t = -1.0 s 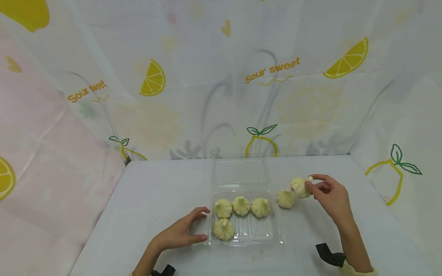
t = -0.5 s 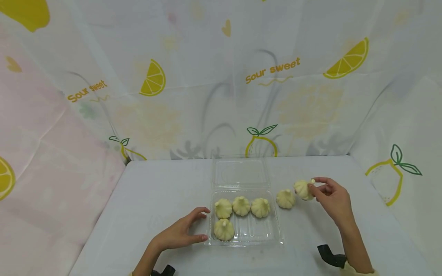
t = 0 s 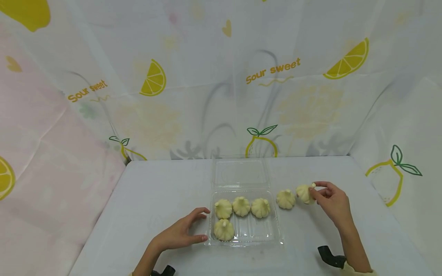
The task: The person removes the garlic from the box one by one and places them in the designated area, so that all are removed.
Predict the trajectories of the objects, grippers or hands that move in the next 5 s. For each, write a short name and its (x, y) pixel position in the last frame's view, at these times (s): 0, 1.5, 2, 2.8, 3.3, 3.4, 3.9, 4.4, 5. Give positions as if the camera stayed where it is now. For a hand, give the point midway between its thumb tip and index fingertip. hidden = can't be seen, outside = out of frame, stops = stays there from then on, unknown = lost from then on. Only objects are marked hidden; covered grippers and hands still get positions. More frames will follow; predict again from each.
right hand: (307, 187) (303, 193) (301, 189) (283, 191) (271, 197) (269, 199) (258, 205) (251, 210) (242, 216)

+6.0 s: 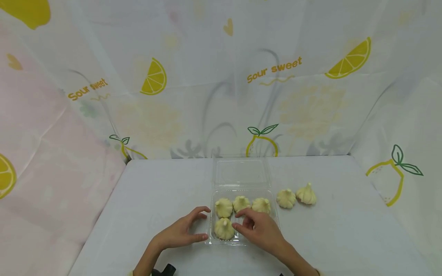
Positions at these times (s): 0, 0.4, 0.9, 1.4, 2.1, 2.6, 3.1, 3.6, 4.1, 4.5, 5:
white garlic bulb with purple marks: (224, 228) (224, 228) (224, 228) (223, 228) (225, 228) (232, 226) (242, 220) (255, 214) (267, 211) (275, 207) (290, 199)
right hand: (229, 224) (224, 227) (219, 228) (218, 228) (221, 226) (228, 222) (240, 215) (253, 209) (265, 205) (275, 201) (293, 193)

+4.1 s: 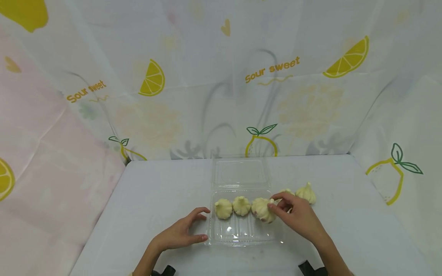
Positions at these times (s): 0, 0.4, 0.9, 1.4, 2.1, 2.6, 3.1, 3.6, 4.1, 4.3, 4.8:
white garlic bulb with purple marks: (267, 211) (274, 208) (289, 199) (303, 191) (316, 186) (322, 185) (325, 186) (326, 188) (325, 191) (325, 191) (325, 194)
right hand: (264, 205) (274, 201) (292, 193) (306, 185) (322, 179) (328, 178) (330, 179) (329, 181) (328, 184) (328, 185) (326, 187)

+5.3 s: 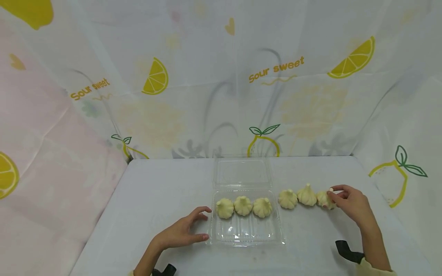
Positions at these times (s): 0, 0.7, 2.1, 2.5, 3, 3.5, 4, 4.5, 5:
right hand: (326, 192) (314, 191) (279, 196) (270, 200) (264, 203) (261, 204) (262, 205) (263, 204) (266, 201)

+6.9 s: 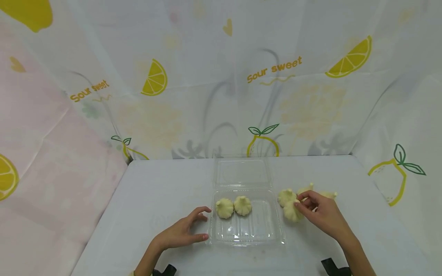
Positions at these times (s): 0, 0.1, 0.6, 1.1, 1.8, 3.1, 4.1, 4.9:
right hand: (291, 204) (291, 205) (292, 208) (292, 209) (290, 205) (264, 199) (251, 199) (240, 198)

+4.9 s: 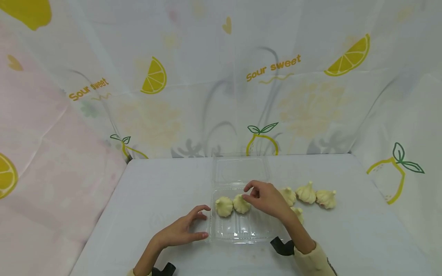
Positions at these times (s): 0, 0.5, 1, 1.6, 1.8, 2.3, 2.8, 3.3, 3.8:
white garlic bulb: (242, 203) (242, 203) (241, 204) (242, 207) (245, 207) (253, 202) (265, 198) (278, 194) (291, 195)
right hand: (239, 197) (236, 198) (236, 200) (239, 200) (241, 200) (252, 197) (264, 193) (280, 189) (294, 188)

